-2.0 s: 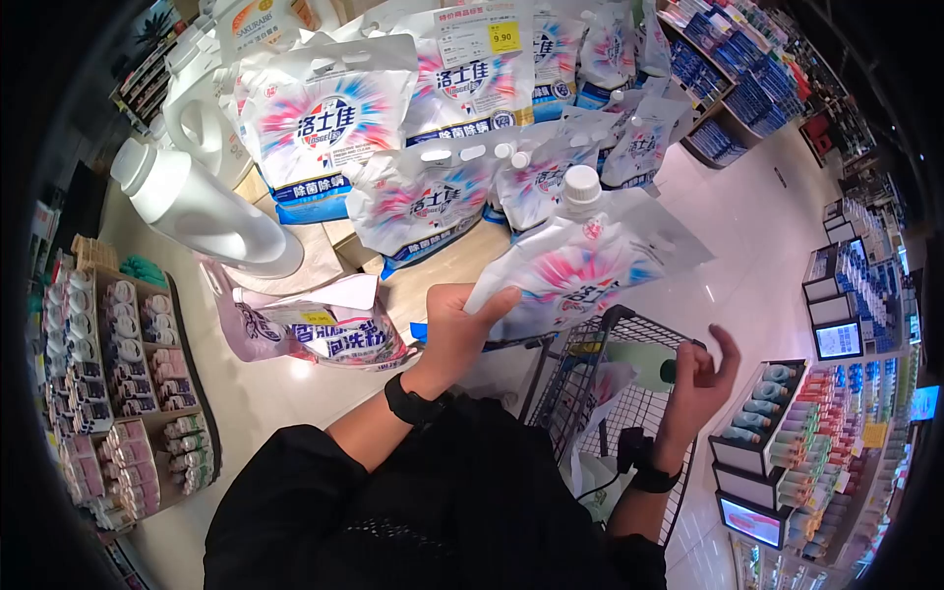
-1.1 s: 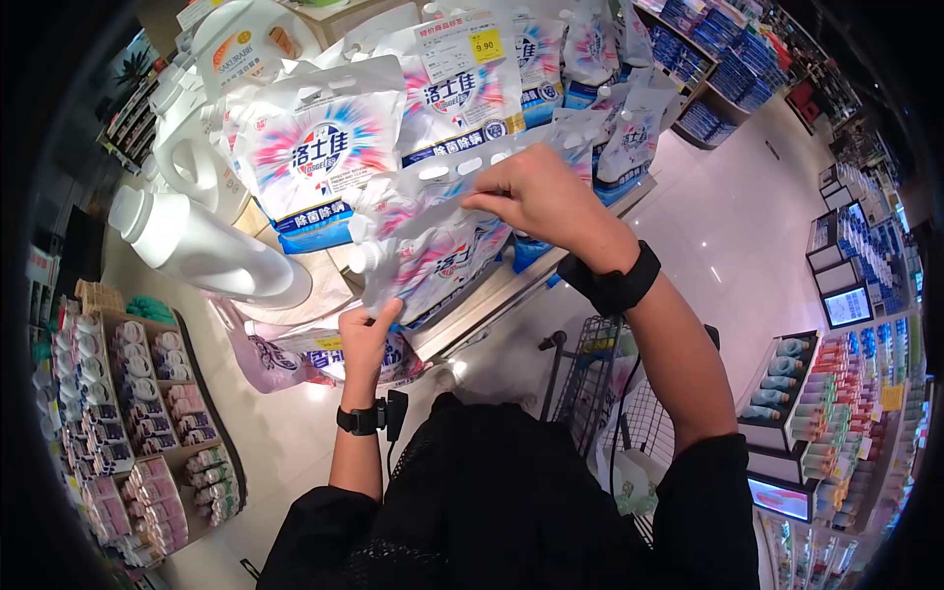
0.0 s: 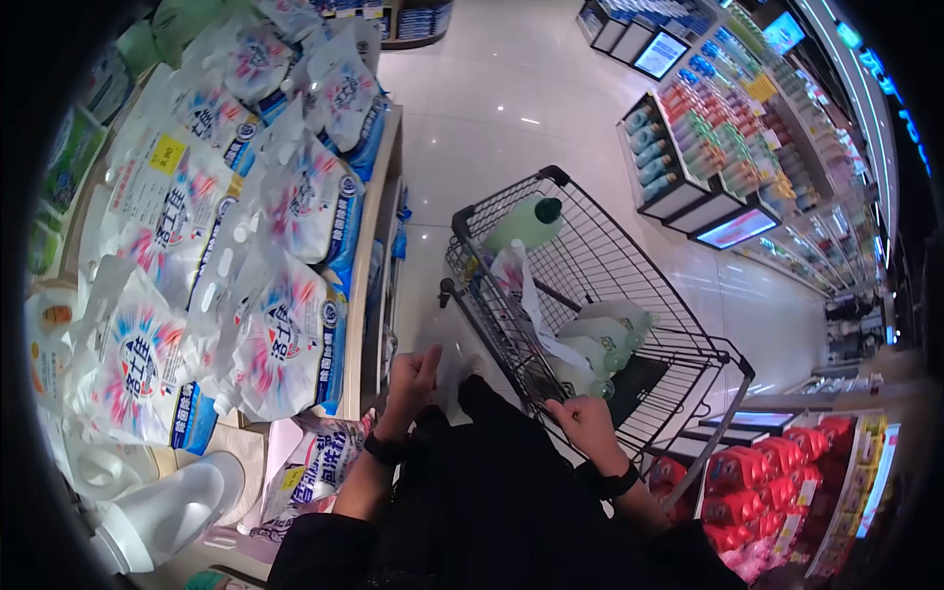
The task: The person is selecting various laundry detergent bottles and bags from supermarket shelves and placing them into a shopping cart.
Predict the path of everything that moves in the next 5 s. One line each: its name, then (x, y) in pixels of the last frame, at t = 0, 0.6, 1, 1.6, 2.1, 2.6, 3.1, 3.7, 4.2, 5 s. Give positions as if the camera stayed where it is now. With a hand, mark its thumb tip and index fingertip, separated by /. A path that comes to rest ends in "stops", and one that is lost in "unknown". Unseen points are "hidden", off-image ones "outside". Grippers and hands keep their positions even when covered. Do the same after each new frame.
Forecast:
wire shopping cart: (590, 317) (650, 362) (660, 394) (650, 389) (643, 361) (620, 295) (578, 222) (577, 158) (568, 125) (537, 104)
left hand: (436, 351)/(433, 385) (626, 455)/(607, 467) (681, 542)/(692, 519) (671, 541)/(674, 526) (658, 537)/(662, 518) (646, 501)/(650, 478) (626, 417)/(629, 394) (659, 296)/(654, 275) (677, 216)/(670, 202) (565, 92)/(561, 83)
right hand: (561, 414)/(572, 425) (705, 494)/(709, 481) (696, 515)/(703, 498) (707, 502)/(707, 497) (703, 462)/(701, 471) (696, 417)/(691, 429) (684, 338)/(674, 353) (691, 233)/(685, 247) (687, 169)/(684, 181) (642, 114)/(660, 103)

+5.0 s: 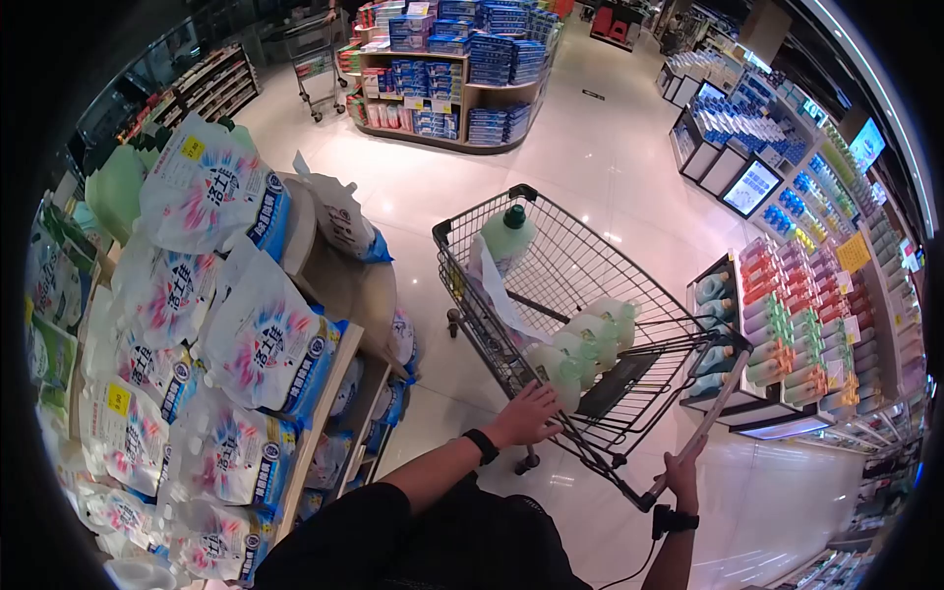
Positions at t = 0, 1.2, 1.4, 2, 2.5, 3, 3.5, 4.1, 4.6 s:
wire shopping cart: (583, 324) (567, 279) stops
large white and blue detergent pouch: (499, 295) (503, 223) (499, 223) (490, 239) (491, 227) (494, 235) (482, 212) (492, 162) (485, 115)
left hand: (564, 422)/(569, 398) (489, 290)/(489, 296) (474, 295)/(476, 302) (492, 255)/(492, 256) (466, 250)/(467, 253) (465, 265)/(465, 269) (453, 243)/(451, 244) (462, 224)/(449, 195) (462, 198)/(456, 169)
right hand: (677, 453)/(717, 431) (515, 241)/(517, 248) (522, 237)/(523, 243) (512, 252)/(516, 253) (510, 224)/(521, 231) (509, 226)/(515, 243) (506, 194)/(514, 210) (515, 107)/(530, 120) (513, 42)/(525, 52)

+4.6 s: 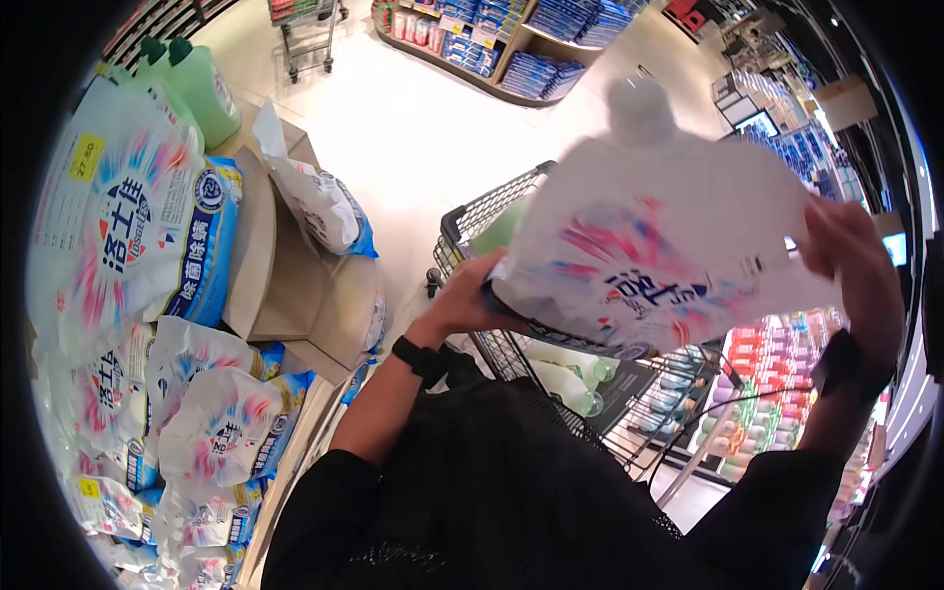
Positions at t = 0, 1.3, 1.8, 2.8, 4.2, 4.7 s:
large white and blue detergent pouch: (649, 251) (517, 252) (508, 259) (497, 290) (322, 418) (309, 423)
left hand: (524, 327)/(528, 261) (479, 337)/(465, 312) (474, 338)/(462, 314) (453, 395)/(432, 352) (402, 454)/(372, 442) (379, 450)/(366, 446)
right hand: (813, 201)/(817, 247) (576, 157)/(599, 186) (561, 164)/(580, 188) (538, 204)/(575, 236) (281, 426)/(292, 406) (341, 398)/(342, 397)

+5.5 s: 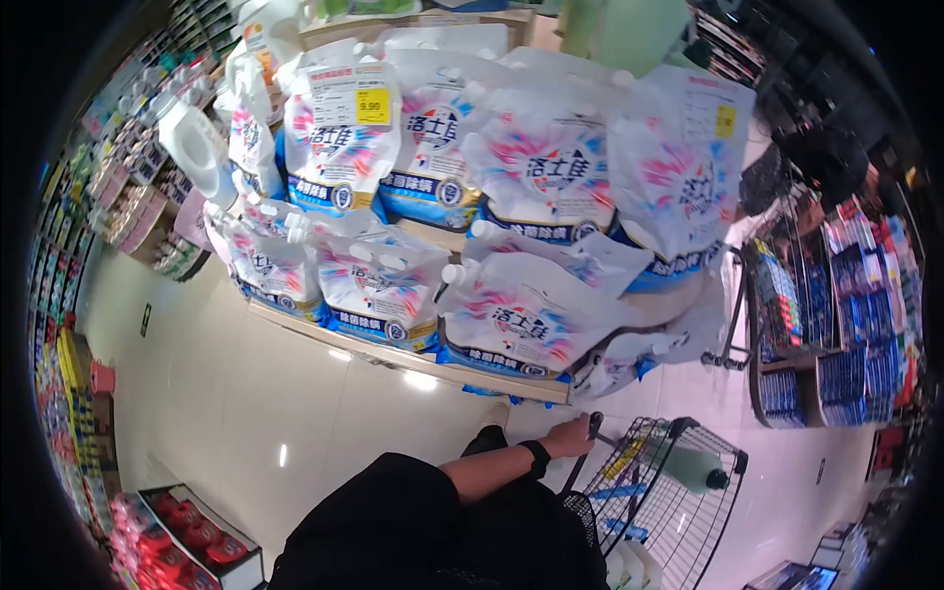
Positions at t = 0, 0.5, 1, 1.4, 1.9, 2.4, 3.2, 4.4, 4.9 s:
wire shopping cart: (656, 509) (631, 555) (578, 570) (550, 561) (508, 567) (425, 573) (340, 531) (268, 469) (240, 456)
left hand: (590, 439)/(582, 420) (508, 516)/(507, 499) (438, 504)/(438, 487) (425, 512)/(431, 500) (417, 559)/(440, 555) (358, 555)/(374, 547) (256, 483)/(276, 496) (199, 415)/(209, 429) (179, 404)/(186, 414)
right hand: (614, 540)/(619, 539) (582, 566)/(590, 553) (533, 573)/(538, 565) (482, 570)/(504, 565) (416, 569)/(438, 566) (345, 566)/(360, 564) (270, 518)/(281, 519) (210, 452)/(211, 460) (185, 434)/(190, 446)

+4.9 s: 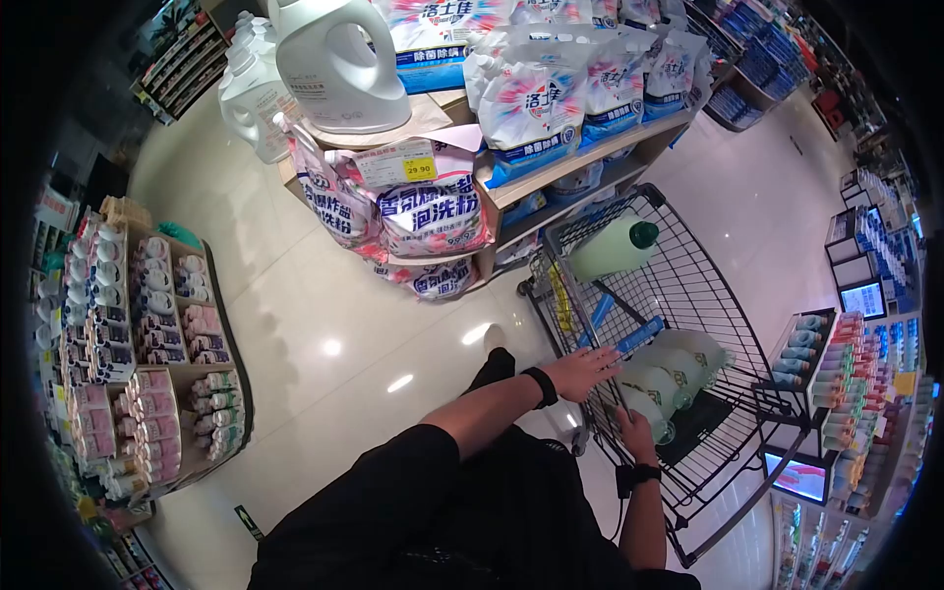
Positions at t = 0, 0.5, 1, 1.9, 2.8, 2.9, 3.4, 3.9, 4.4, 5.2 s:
wire shopping cart: (664, 342) (637, 387) (592, 415) (509, 438) (453, 429) (448, 429) (432, 410) (413, 385) stops
yellow toothbrush pack: (561, 298) (561, 298) (561, 298) (561, 298) (561, 298) (561, 298) (561, 298) (561, 298) (361, 279) (342, 288)
green toothbrush pack: hidden hidden hidden hidden (358, 287) (358, 287) (358, 287) (358, 287) (358, 287) (339, 289)
left hand: (581, 390)/(618, 366) (533, 442)/(573, 421) (464, 446)/(498, 439) (370, 436)/(394, 427) (325, 400)/(335, 391) (332, 364)/(338, 354) (335, 335)/(328, 331) (327, 331)/(323, 328) (323, 331)/(318, 327) (316, 331)/(310, 327)
right hand: (619, 407)/(623, 422) (572, 460)/(576, 469) (496, 480)/(506, 485) (393, 469)/(406, 475) (341, 454)/(349, 455) (336, 454)/(346, 455) (397, 395)/(396, 398) (387, 344)/(412, 359) (366, 309)/(377, 310) (352, 308)/(362, 299)

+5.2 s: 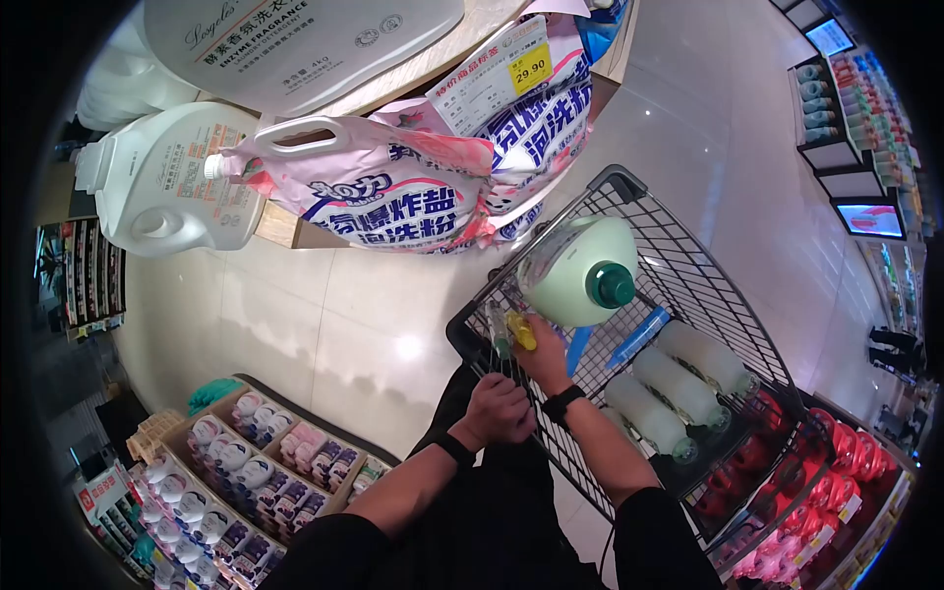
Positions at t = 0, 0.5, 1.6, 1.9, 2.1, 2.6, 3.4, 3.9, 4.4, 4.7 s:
yellow toothbrush pack: (521, 330) (518, 328) (524, 324) (521, 328) (519, 331) (516, 333) (504, 333) (504, 343) stops
purple toothbrush pack: hidden hidden (534, 333) (539, 341) (537, 353) (532, 338) (520, 338) (520, 347) stops
blue toothbrush pack: (577, 350) (577, 350) (577, 350) (577, 350) (577, 350) (577, 350) (565, 355) (582, 358) (530, 375) (529, 369)
left hand: (528, 409)/(517, 411) (536, 408)/(530, 398) (531, 389)/(517, 365) (527, 392)/(515, 369) (523, 390)/(519, 362) (528, 390)/(528, 366) (521, 392)/(514, 374) (520, 395)/(515, 386) (515, 401)/(527, 383) (521, 418)/(535, 402)
right hand: (518, 337)/(523, 316) (515, 347)/(514, 315) (540, 334)/(549, 322) (532, 361)/(539, 356) (531, 365)/(534, 372) (523, 350)/(520, 361) (560, 365)/(573, 363) (571, 355)/(578, 365) (520, 396)/(516, 383) (523, 398)/(524, 384)

